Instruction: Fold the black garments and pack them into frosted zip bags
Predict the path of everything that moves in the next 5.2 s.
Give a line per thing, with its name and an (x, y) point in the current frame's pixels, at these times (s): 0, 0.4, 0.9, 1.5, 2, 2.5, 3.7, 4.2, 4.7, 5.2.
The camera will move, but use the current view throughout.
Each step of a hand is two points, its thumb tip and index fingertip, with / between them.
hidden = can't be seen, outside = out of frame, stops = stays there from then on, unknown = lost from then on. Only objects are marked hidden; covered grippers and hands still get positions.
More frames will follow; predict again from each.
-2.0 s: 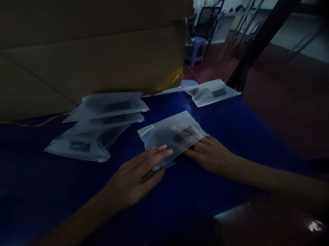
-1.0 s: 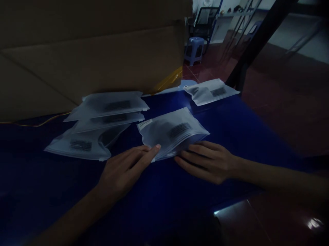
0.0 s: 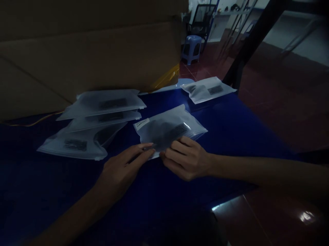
frosted zip bag with black garment: (170, 130) (163, 128) (162, 126) (160, 145) (126, 122) (90, 98) (81, 103) stops
frosted zip bag: (208, 90) (208, 90) (208, 90) (208, 90) (208, 90) (208, 90) (206, 92) (177, 118) (166, 121) (166, 124)
left hand: (142, 159)/(156, 150) (135, 156)/(145, 148) (128, 151)/(144, 143) (141, 153)/(162, 140) unknown
right hand: (164, 155)/(167, 160) (182, 141)/(184, 146) (196, 127)/(193, 129) (188, 161)/(186, 165) (189, 145)/(181, 137) (179, 152)/(170, 146) (180, 130)/(180, 111) (173, 179)/(156, 164) (194, 136)/(184, 134) (181, 152)/(180, 154)

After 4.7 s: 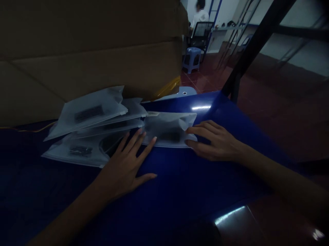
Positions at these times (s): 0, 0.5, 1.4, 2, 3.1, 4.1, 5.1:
frosted zip bag: (169, 130) (168, 134) (165, 137) (167, 138) (170, 129) (177, 141) (167, 119)
left hand: (158, 176)/(157, 139) (158, 166)/(163, 146) (169, 166)/(173, 167) (164, 161)/(169, 160) (155, 163)/(163, 148) (164, 171)/(179, 157) (156, 159)/(156, 137)
right hand: (194, 145)/(185, 143) (182, 161)/(181, 162) (181, 167)/(178, 169) (177, 166)/(181, 168) (180, 163)/(170, 157) (184, 153)/(175, 151) (182, 164)/(172, 148)

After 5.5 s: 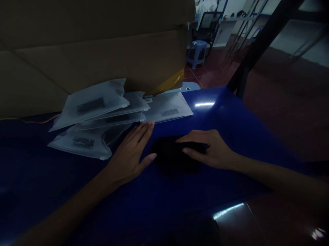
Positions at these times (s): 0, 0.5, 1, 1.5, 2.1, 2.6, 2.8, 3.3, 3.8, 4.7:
black garment: (177, 154) (178, 149) (178, 154) (171, 142) (167, 140) (167, 141) (169, 142) (173, 166) (170, 170) (170, 166)
left hand: (158, 155)/(155, 124) (153, 156)/(159, 127) (161, 164)/(167, 155) (141, 148)/(146, 137) (134, 140)/(138, 132) (132, 138)/(136, 137) (137, 155)/(139, 155) (138, 214)/(140, 214) (156, 167)/(167, 148) (162, 185)/(168, 145)
right hand: (184, 150)/(175, 143) (192, 122)/(187, 119) (186, 138)/(187, 130) (205, 125)/(198, 109) (194, 130)/(190, 118) (198, 130)/(194, 131) (203, 143)/(204, 140) (249, 199)/(221, 194) (204, 182)/(181, 165) (194, 174)/(174, 152)

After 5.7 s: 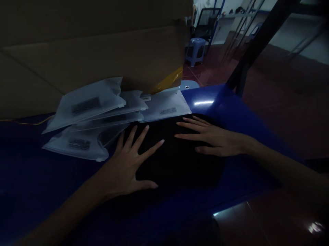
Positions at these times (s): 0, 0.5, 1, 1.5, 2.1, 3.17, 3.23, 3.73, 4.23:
black garment: (170, 161) (170, 161) (171, 160) (170, 159) (170, 159) (172, 156) (172, 156) (175, 156) (171, 149)
left hand: (158, 186)/(163, 142) (161, 191)/(171, 151) (159, 193)/(166, 145) (159, 173)/(163, 141) (156, 171)/(161, 140) (156, 223)/(151, 198) (153, 212)/(151, 198) (149, 199)/(131, 198) (111, 129)/(140, 118)
right hand: (195, 152)/(177, 135) (189, 145)/(176, 127) (196, 157)/(187, 157) (184, 157)/(173, 131) (187, 153)/(175, 126) (229, 197)/(207, 169) (228, 194)/(206, 170) (210, 160)/(210, 166) (199, 121)/(196, 128)

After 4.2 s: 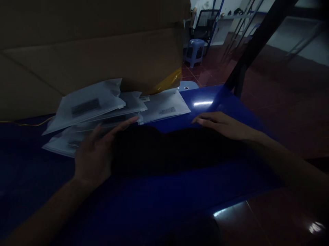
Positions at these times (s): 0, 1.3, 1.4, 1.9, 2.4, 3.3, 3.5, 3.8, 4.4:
black garment: (170, 150) (171, 143) (171, 142) (171, 140) (174, 138) (182, 145) (176, 148) (161, 147) (165, 148)
left hand: (110, 130)/(139, 119) (153, 166)/(161, 141) (153, 165)/(161, 141) (155, 165)/(162, 140) (155, 165)/(161, 140) (163, 178)/(169, 147) (165, 181)/(157, 135) (146, 154)/(142, 122) (159, 168)/(165, 141)
right hand: (197, 122)/(195, 129) (188, 147)/(175, 131) (189, 141)/(177, 127) (189, 135)/(185, 115) (195, 126)/(200, 123) (202, 127)/(191, 124) (196, 127)/(178, 120) (189, 162)/(166, 146) (174, 163)/(164, 135)

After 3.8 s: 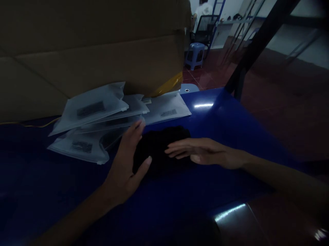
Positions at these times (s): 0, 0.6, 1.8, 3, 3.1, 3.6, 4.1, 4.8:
frosted zip bag: (166, 108) (166, 108) (166, 108) (166, 108) (166, 108) (166, 110) (167, 123) (167, 126)
black garment: (163, 148) (167, 149) (173, 145) (171, 148) (172, 145) (175, 142) (173, 154) (174, 167)
left hand: (149, 155)/(145, 124) (160, 170)/(167, 143) (157, 172)/(166, 157) (153, 160)/(155, 132) (153, 153)/(157, 130) (154, 152)/(153, 129) (146, 148)/(154, 140) (144, 149)/(152, 143)
right hand: (191, 163)/(168, 148) (176, 164)/(166, 137) (184, 140)/(188, 117) (174, 182)/(177, 157) (177, 167)/(180, 154) (192, 148)/(173, 141) (186, 158)/(172, 154) (185, 166)/(171, 164)

